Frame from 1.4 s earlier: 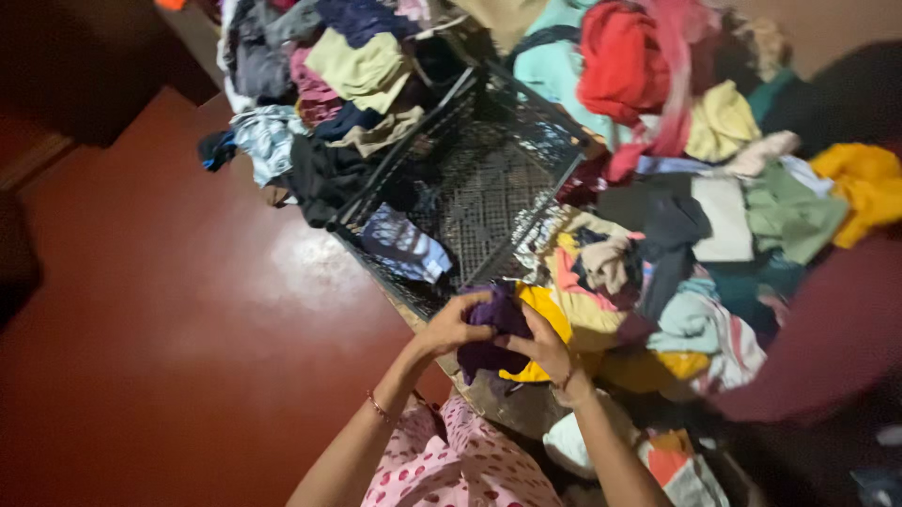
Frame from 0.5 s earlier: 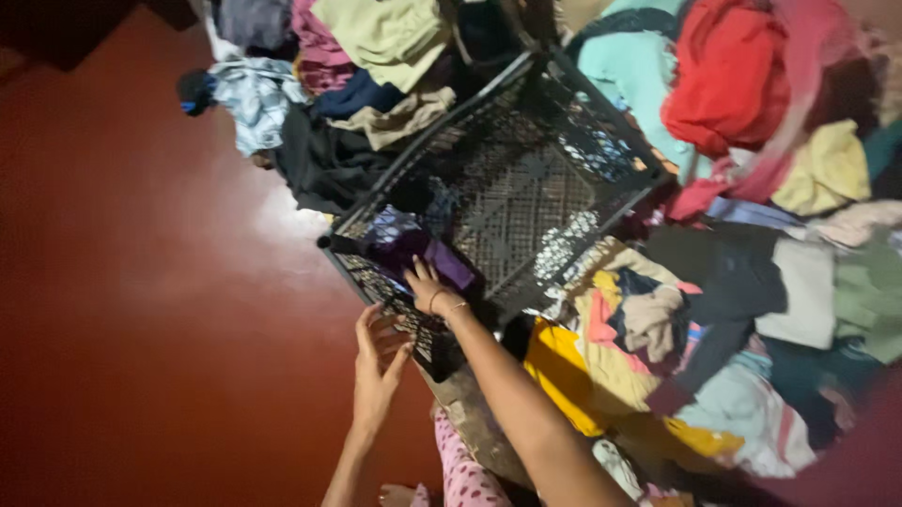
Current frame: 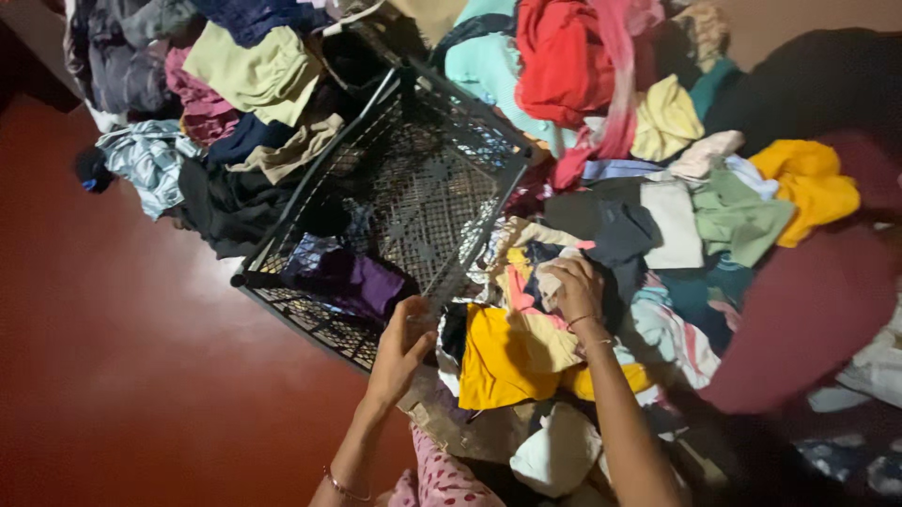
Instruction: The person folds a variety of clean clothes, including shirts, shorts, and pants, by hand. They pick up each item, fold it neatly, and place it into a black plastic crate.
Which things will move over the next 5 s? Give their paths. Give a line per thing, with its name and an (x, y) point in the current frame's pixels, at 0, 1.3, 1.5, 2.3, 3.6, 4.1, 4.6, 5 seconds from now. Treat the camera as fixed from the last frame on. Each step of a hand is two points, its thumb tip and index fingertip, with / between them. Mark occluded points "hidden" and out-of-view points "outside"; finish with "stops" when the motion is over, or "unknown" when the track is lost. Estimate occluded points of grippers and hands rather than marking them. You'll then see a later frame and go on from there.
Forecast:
beige underwear: (555, 282) (542, 376) (548, 339) (406, 259) (354, 278) stops
dark gray underwear: (623, 246) (623, 246) (623, 246) (623, 246) (606, 268) (667, 411) (646, 413) (616, 440)
left hand: (432, 335)/(424, 301) (523, 352)/(521, 337) (513, 355)/(497, 338) (433, 390)/(408, 341) (470, 379)/(470, 334) (641, 354)/(654, 329) (626, 407)/(629, 384) (550, 374)/(547, 344)
right hand: (559, 284)/(548, 269) (603, 392)/(601, 377) (571, 335)/(568, 324) (412, 261)/(412, 240) (600, 244)/(617, 232) (752, 399)/(763, 388) (671, 380)/(662, 361) (713, 418)/(706, 404)

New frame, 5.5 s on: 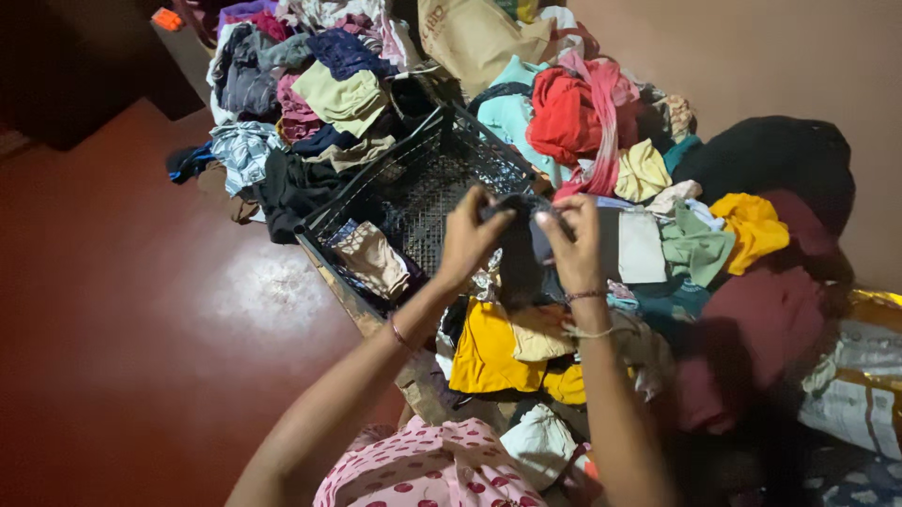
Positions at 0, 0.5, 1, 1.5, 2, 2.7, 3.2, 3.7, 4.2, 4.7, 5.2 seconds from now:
dark gray underwear: (523, 239) (508, 204) (475, 310) (443, 227) (413, 260) (405, 275) stops
bundle of pink, yellow and navy clothes: (544, 270) (544, 270) (544, 270) (544, 270) (544, 270) (554, 261) (545, 270) (540, 271) (536, 292) (519, 300) (526, 319)
left hand: (507, 216)/(492, 213) (486, 257)/(491, 241) (479, 292)/(488, 295) (318, 256)/(330, 254) (333, 272)/(342, 270) (385, 260)/(394, 259) (458, 273)/(465, 275) (467, 294)/(472, 298) (513, 301)/(501, 271) (467, 289)/(484, 294) (488, 321)/(492, 312)
right hand: (541, 217)/(556, 205) (523, 192)/(520, 170) (480, 314)/(464, 281) (446, 222)/(443, 221) (394, 293)/(396, 293) (507, 266)/(514, 247) (556, 276)/(559, 271) (558, 277)/(571, 276) (542, 311)/(551, 319) (590, 304)/(564, 302) (614, 325)/(604, 316)

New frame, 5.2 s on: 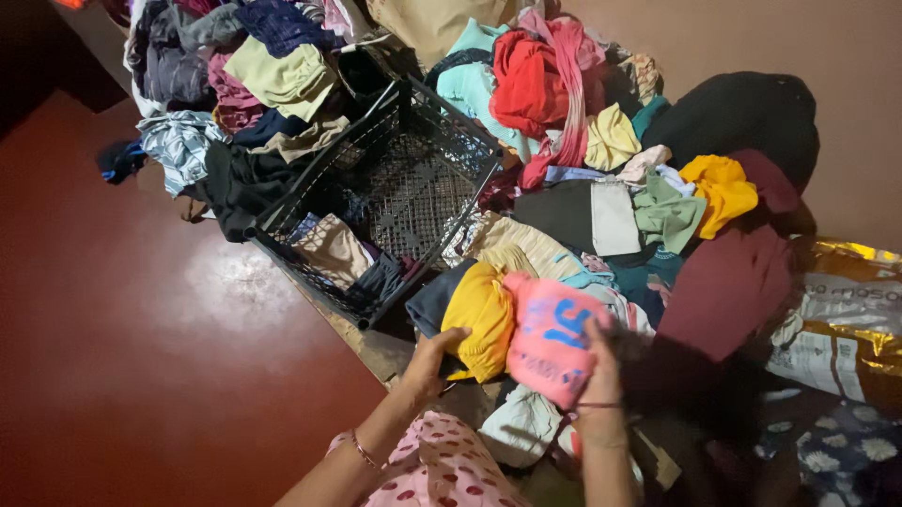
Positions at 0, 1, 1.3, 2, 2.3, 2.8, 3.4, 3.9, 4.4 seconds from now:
bundle of pink, yellow and navy clothes: (502, 324) (495, 336) (484, 332) (543, 323) (520, 325) (517, 367) (502, 491) outside (563, 506)
left hand: (463, 331)/(466, 318) (441, 319)/(469, 327) (448, 321)/(473, 326) (427, 328)/(435, 324) (458, 337)/(467, 319) (470, 413)/(487, 364) outside/(474, 484) outside outside
right hand: (590, 323)/(579, 311) (533, 343)/(541, 321) (490, 366)/(520, 325) (628, 336)/(618, 313) (539, 345)/(552, 324) (525, 381)/(543, 360) outside outside outside

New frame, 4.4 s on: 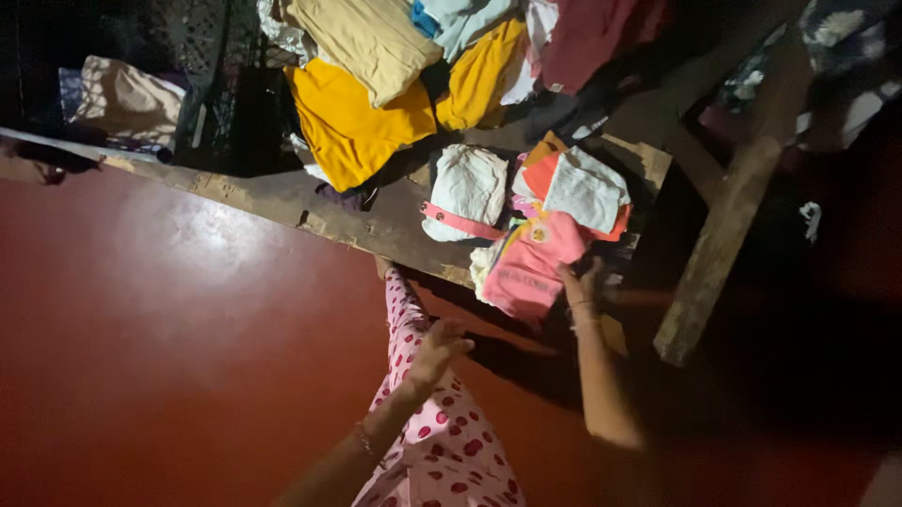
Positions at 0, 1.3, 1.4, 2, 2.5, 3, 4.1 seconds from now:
bundle of pink, yellow and navy clothes: (534, 265) (513, 293) (519, 274) stops
pale yellow shorts: (366, 39) (366, 39) (366, 39) (339, 10) (163, 54) (209, 107) (220, 142)
left hand: (469, 343)/(464, 322) (391, 293)/(398, 279) (385, 269)/(396, 253) (195, 157)/(207, 135) (175, 83)/(223, 70) (177, 113)/(241, 101) (5, 153)/(145, 145)
right hand: (558, 264)/(592, 252) (532, 273)/(526, 271) (499, 227)/(495, 221) outside (32, 179)/outside outside (261, 65)/(260, 70)

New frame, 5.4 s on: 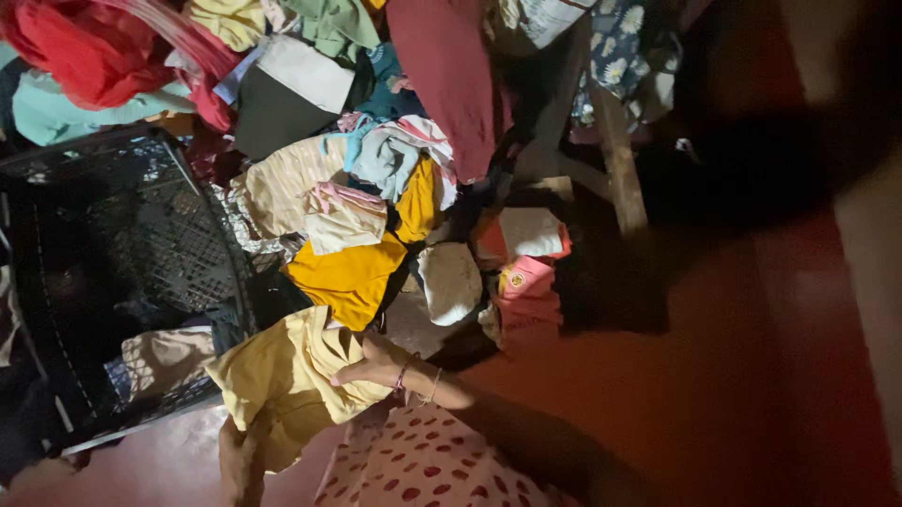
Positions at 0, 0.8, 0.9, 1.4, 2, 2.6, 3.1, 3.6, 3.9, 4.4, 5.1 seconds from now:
pale yellow shorts: (296, 380) (504, 270) (511, 257) (560, 214) (584, 177) (536, 160) stops
pink and peach baby bonnets: (347, 208) (347, 208) (347, 208) (347, 208) (347, 208) (347, 208) (347, 208) (354, 200) (339, 211) (323, 275) (328, 342)
left hand: (265, 412)/(265, 402) (353, 336)/(355, 317) (382, 319)/(385, 298) (506, 170)/(510, 150) (447, 145)/(443, 133) (477, 165)/(477, 158) (395, 330)/(404, 318) (355, 336)/(355, 320) (339, 278)/(325, 253) (318, 291)/(339, 285) (285, 346)/(299, 344)
right hand: (330, 381)/(328, 341) (505, 286)/(514, 264) (521, 268)/(530, 248) (575, 218)/(583, 213) (593, 182)/(602, 184) (524, 182)/(548, 168) (420, 234)/(421, 231) (360, 189)/(363, 184) (354, 197)/(354, 197) (355, 320)/(328, 303) (323, 325)/(311, 301)

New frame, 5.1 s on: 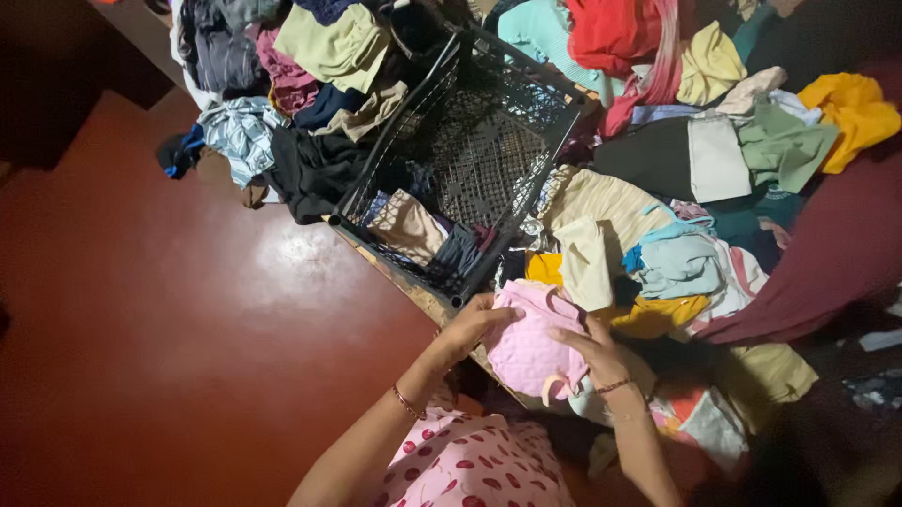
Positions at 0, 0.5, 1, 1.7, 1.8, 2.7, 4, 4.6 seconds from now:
pink and peach baby bonnets: (536, 338) (566, 318) (652, 340) (538, 311) (539, 309) (550, 325) (518, 347) (482, 323)
left hand: (519, 312)/(518, 316) (515, 324)/(537, 333) (500, 307)/(496, 317) (521, 313)/(528, 320) (517, 311)/(524, 316) (538, 320)/(536, 304) (469, 332)/(487, 340) (478, 334)/(463, 335)
right hand: (558, 333)/(556, 304) (609, 318)/(602, 306) (680, 351)/(689, 335) (527, 359)/(526, 339) (563, 350)/(552, 345) (569, 349)/(574, 329) (550, 363)/(547, 350) (597, 287)/(615, 283)

